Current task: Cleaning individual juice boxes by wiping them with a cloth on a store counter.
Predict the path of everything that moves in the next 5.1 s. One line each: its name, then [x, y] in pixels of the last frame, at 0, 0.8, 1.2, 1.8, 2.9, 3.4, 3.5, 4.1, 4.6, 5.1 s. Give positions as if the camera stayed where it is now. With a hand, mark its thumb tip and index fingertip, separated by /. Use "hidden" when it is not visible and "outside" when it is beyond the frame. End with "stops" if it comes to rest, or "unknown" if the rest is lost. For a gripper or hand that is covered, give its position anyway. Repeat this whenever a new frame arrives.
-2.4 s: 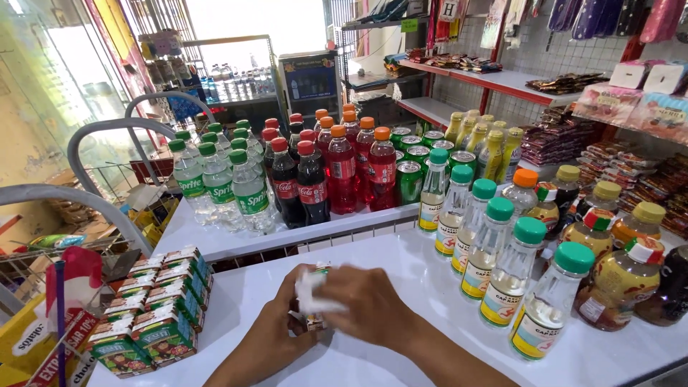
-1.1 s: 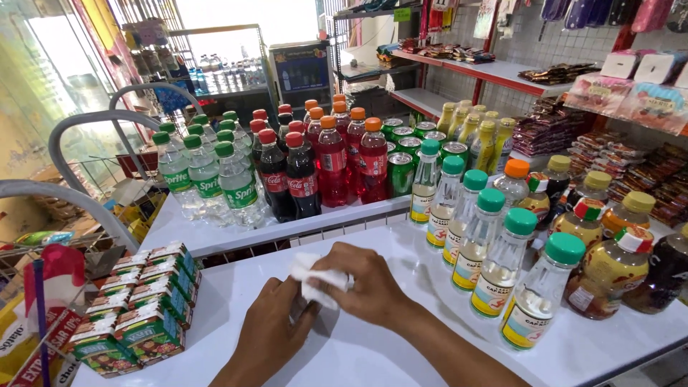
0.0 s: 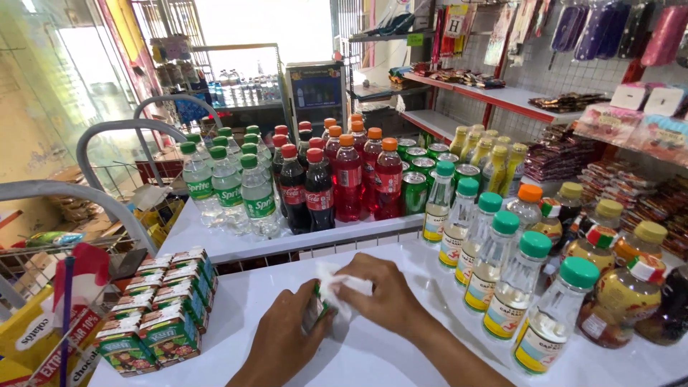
small green juice box: [318, 305] [319, 301] [310, 296] [322, 303] [328, 313] [323, 303] [325, 302] [317, 297] [321, 307] [312, 288]
white wiping cloth: [340, 290] [336, 323] [334, 301] [328, 307] [334, 317] [331, 313] [331, 335] [335, 305] [345, 274] [323, 309]
left hand: [330, 319]/[320, 283] [317, 334]/[321, 270] [320, 333]/[304, 263] [334, 340]/[316, 266] [347, 352]/[333, 284] [340, 342]/[327, 271] [339, 352]/[322, 270] [331, 324]/[311, 273] [327, 318]/[312, 282] [320, 298]/[297, 275]
right hand: [334, 289]/[330, 276] [331, 327]/[324, 316] [335, 320]/[326, 305] [336, 320]/[320, 301] [331, 326]/[320, 306] [335, 321]/[323, 307] [327, 351]/[323, 336] [337, 316]/[328, 302] [347, 287]/[338, 275] [327, 323]/[318, 307]

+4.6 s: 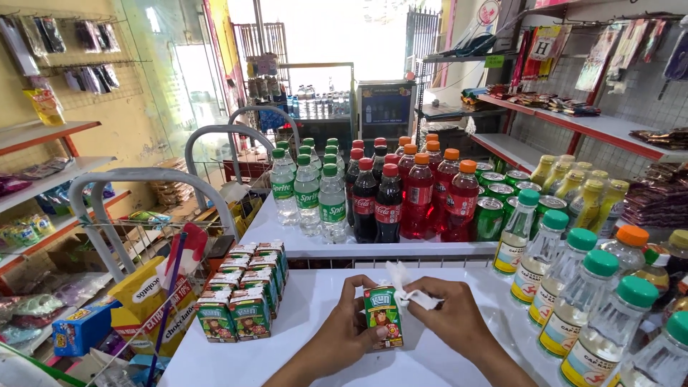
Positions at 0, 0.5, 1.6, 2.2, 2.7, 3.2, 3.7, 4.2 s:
small green juice box: [383, 317] [374, 298] [401, 337] [401, 333] [386, 329] [398, 324] stops
white wiping cloth: [409, 290] [386, 319] [399, 308] [414, 307] [407, 310] [417, 298] [403, 326] [406, 325]
left hand: [388, 329]/[376, 292] [381, 309]/[361, 283] [406, 349]/[402, 316] [404, 345]/[400, 310] [400, 341]/[397, 309] [398, 340]/[399, 311] [401, 350]/[390, 294] [403, 349]/[386, 286]
right hand: [409, 304]/[401, 289] [388, 334]/[381, 316] [411, 316]/[398, 305] [424, 312]/[413, 303] [413, 318]/[407, 297] [420, 306]/[419, 291] [408, 331]/[392, 321] [412, 329]/[397, 317]

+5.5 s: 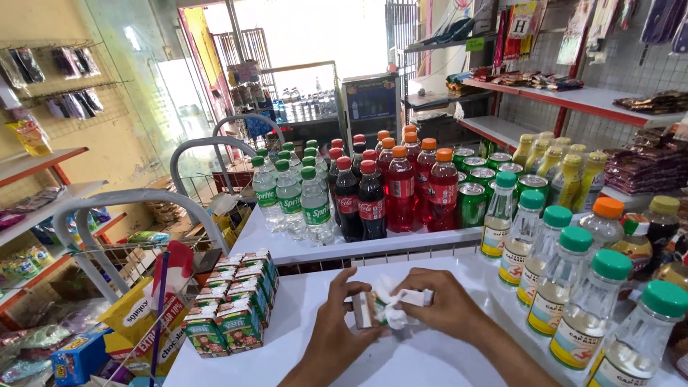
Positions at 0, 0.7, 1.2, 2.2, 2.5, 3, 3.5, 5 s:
small green juice box: [372, 310] [369, 315] [379, 321] [355, 296] [350, 302] [367, 287] [367, 290] [370, 295]
white wiping cloth: [398, 304] [376, 322] [385, 299] [366, 281] [350, 285] [361, 294] [358, 302] [373, 295]
left hand: [389, 336]/[356, 267] [396, 340]/[362, 269] [387, 335]/[383, 299] [360, 313]/[362, 284] [356, 309]/[352, 296] [360, 314]/[358, 298] [366, 320]/[367, 300] [372, 316]/[366, 307]
right hand: [397, 308]/[389, 294] [383, 330]/[372, 320] [389, 301]/[385, 301] [376, 293]/[369, 281] [361, 305]/[352, 286] [372, 307]/[362, 290] [362, 313]/[358, 299] [382, 301]/[373, 295]

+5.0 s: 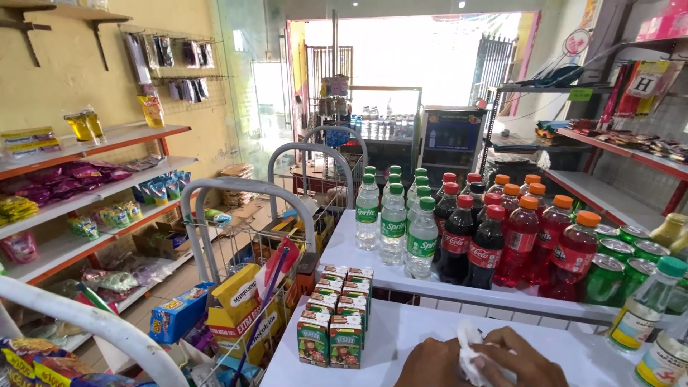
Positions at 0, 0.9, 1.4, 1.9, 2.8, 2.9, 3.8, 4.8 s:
small green juice box: [471, 349] [474, 347] [467, 368] [467, 368] [474, 359] stops
white wiping cloth: [470, 349] [468, 358] [476, 359] [474, 355] [481, 330] stops
left hand: [472, 375]/[464, 362] [471, 372]/[463, 362] [472, 384]/[456, 367] [471, 380]/[463, 372] [477, 385]/[464, 355] [479, 382]/[463, 361] [476, 383]/[464, 358] [485, 386]/[463, 351]
right hand: [480, 359]/[468, 348] [471, 360]/[461, 344] [478, 379]/[463, 343] [476, 368]/[477, 357] [507, 355]/[490, 332] [497, 356]/[482, 333] [492, 358]/[482, 334] [496, 347]/[489, 333]

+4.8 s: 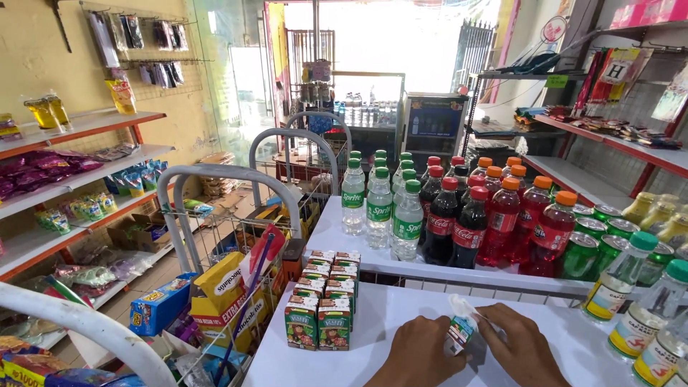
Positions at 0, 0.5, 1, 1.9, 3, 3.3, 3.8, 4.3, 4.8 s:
small green juice box: [458, 333] [453, 332] [458, 324] [465, 330] [453, 332] [448, 331] [452, 324] [452, 328] [451, 319]
white wiping cloth: [462, 310] [453, 314] [452, 329] [474, 316] [470, 322] [460, 333] [464, 314] stops
left hand: [470, 360]/[448, 328] [458, 353]/[447, 335] [458, 357]/[447, 343] [467, 360]/[452, 332] [443, 343]/[449, 322] [457, 360]/[449, 328] [465, 354]/[453, 295] [454, 353]/[462, 311] [459, 338]/[457, 301]
right hand: [479, 323]/[472, 310] [464, 329]/[458, 324] [456, 337]/[448, 327] [487, 323]/[481, 300] [462, 335]/[462, 314] [457, 335]/[450, 323] [467, 333]/[462, 327] [467, 330]/[463, 315] [476, 333]/[467, 329]

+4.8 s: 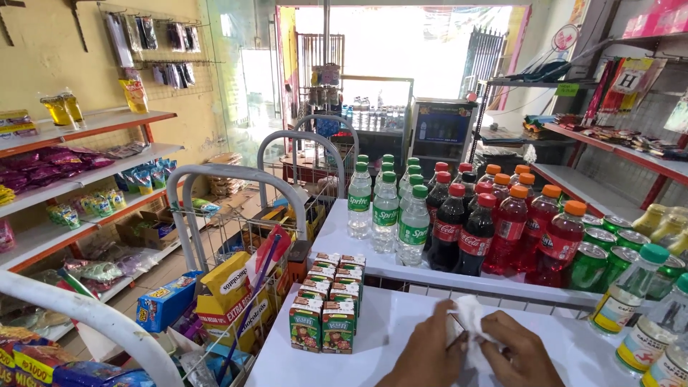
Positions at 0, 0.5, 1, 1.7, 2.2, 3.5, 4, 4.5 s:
small green juice box: [457, 327] [475, 341] [460, 336] [463, 335] [460, 329] [461, 333] [451, 334] [467, 342]
white wiping cloth: [472, 325] [490, 323] [466, 315] [469, 303] [485, 323] [469, 312] [461, 328] [483, 323]
left hand: [465, 346]/[464, 309] [469, 361]/[474, 326] [466, 355]/[463, 323] [473, 347]/[472, 316] [473, 354]/[464, 316] [477, 354]/[457, 302] [479, 356]/[456, 303] [461, 357]/[472, 325]
right hand: [482, 343]/[473, 338] [498, 324]/[492, 312] [490, 340]/[469, 319] [511, 343]/[476, 316] [485, 342]/[486, 334] [494, 335]/[478, 312] [478, 352]/[464, 333] [486, 329]/[474, 318]

